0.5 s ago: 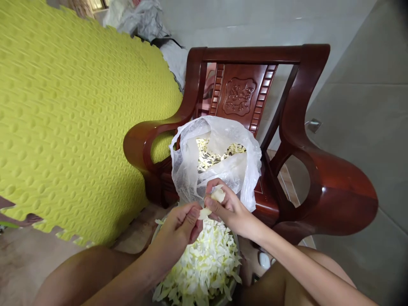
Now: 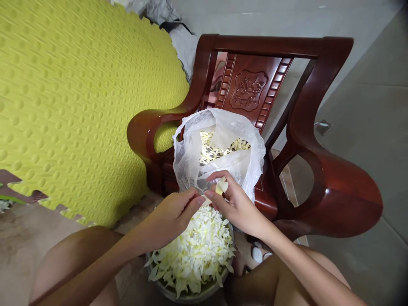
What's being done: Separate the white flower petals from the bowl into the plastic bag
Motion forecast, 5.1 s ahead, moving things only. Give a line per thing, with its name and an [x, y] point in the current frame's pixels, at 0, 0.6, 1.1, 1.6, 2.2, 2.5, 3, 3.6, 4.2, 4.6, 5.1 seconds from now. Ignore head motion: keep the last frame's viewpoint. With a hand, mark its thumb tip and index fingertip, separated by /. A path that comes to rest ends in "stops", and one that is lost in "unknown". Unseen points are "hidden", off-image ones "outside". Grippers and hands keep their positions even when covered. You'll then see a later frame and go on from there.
white flower petal piece: [215, 190] [214, 187] [218, 175] [220, 185] [210, 187] [212, 181] [198, 189] [194, 180] [167, 164] [184, 179] [196, 184]
left hand: [206, 196]/[196, 213] [209, 197]/[200, 219] [215, 195]/[208, 213] [213, 198]/[202, 214] [211, 197]/[201, 217] [204, 183]/[205, 184] [198, 180]/[195, 189] [199, 192]/[198, 178] [169, 169]/[162, 158] [187, 181]/[180, 173] [197, 189]/[194, 177]
right hand: [206, 193]/[206, 183] [205, 183]/[209, 182] [218, 167]/[218, 181] [208, 195]/[219, 187] [203, 184]/[208, 190] [202, 189]/[211, 186] [214, 178]/[202, 191] [199, 185]/[201, 191] [207, 181]/[211, 189] [199, 191]/[200, 202] [199, 194]/[198, 189]

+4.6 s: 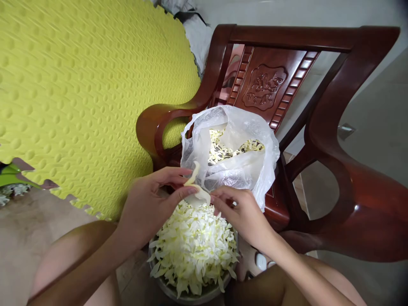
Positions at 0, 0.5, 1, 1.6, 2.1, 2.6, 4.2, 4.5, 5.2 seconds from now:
white flower petal piece: [194, 183] [208, 189] [209, 192] [210, 195] [213, 196] [221, 201] hidden hidden [176, 193]
left hand: [198, 186]/[191, 176] [209, 195]/[206, 181] [204, 194]/[211, 190] [202, 192]/[209, 194] [207, 195]/[214, 200] [226, 198]/[222, 183] unknown
right hand: [210, 197]/[211, 208] [211, 201]/[209, 194] [208, 208]/[227, 195] [206, 201]/[198, 205] [202, 209]/[205, 213] [224, 190]/[219, 194] outside unknown

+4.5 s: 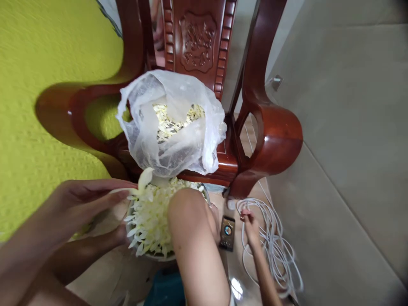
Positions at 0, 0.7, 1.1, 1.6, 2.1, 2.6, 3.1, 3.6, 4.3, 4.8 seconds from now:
white flower petal piece: hidden [85, 179] [101, 171] [92, 172] [86, 174] [111, 169] [105, 169] [122, 165] [56, 162] [104, 170]
white flower petal piece: hidden hidden hidden hidden hidden hidden [155, 145] [133, 160] [163, 129] [121, 151]

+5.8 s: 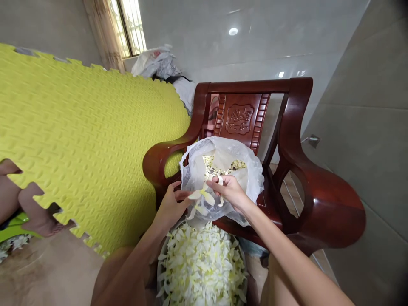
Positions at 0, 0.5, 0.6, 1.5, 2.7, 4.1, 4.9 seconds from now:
white flower petal piece: [201, 196] [202, 203] [203, 204] [197, 199] [176, 194] [196, 205] [206, 213]
white flower petal piece: [220, 184] [215, 187] [215, 189] [211, 190] [225, 184] [210, 191] hidden
left hand: [196, 195]/[184, 184] [200, 191]/[201, 194] [204, 197]/[205, 198] [199, 190]/[196, 188] [179, 188]/[174, 182] [201, 198]/[198, 201] [199, 207]/[196, 201]
right hand: [206, 182]/[212, 188] [199, 190]/[207, 197] [198, 191]/[208, 197] [196, 186]/[201, 198] [219, 181]/[221, 185] [196, 198]/[203, 193] [206, 218]/[215, 213]

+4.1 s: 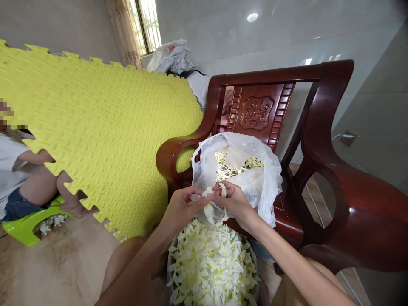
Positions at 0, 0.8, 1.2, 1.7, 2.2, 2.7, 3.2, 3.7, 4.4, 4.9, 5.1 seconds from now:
white flower petal piece: [207, 204] [217, 213] [221, 217] [208, 208] [203, 206] [202, 202] [208, 200] [214, 204] [224, 198] [219, 206] [217, 206]
left hand: [213, 197]/[209, 199] [210, 207]/[207, 200] [210, 207]/[208, 202] [212, 200]/[210, 203] [206, 200]/[203, 205] [206, 198]/[205, 202] [208, 203]/[210, 205] [208, 202]/[208, 206] [209, 207]/[209, 206] [216, 204]/[215, 197] [213, 207]/[211, 197]
right hand: [207, 196]/[214, 192] [217, 218]/[227, 213] [214, 207]/[219, 216] [202, 200]/[209, 212] [201, 202]/[204, 214] [204, 204]/[198, 210] [215, 208]/[205, 200] [216, 195]/[221, 209] [224, 186]/[222, 192] [216, 192]/[214, 202] [217, 195]/[219, 207]

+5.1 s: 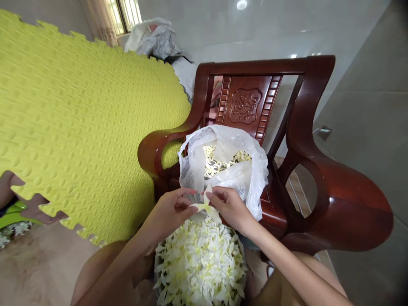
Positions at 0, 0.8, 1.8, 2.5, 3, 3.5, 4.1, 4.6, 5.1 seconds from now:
white flower petal piece: [206, 207] [190, 209] [199, 206] [198, 208] [196, 210] hidden hidden hidden hidden
left hand: [202, 209]/[199, 196] [199, 208]/[189, 196] [204, 215]/[195, 199] [222, 213]/[205, 212] [204, 207]/[188, 206] [197, 250]/[201, 238] [206, 238]/[208, 228] unknown
right hand: [206, 195]/[208, 208] [196, 218]/[188, 214] [207, 221]/[212, 221] [204, 222]/[202, 215] [220, 186]/[223, 195] [206, 191]/[209, 196] [209, 152]/[212, 154] unknown

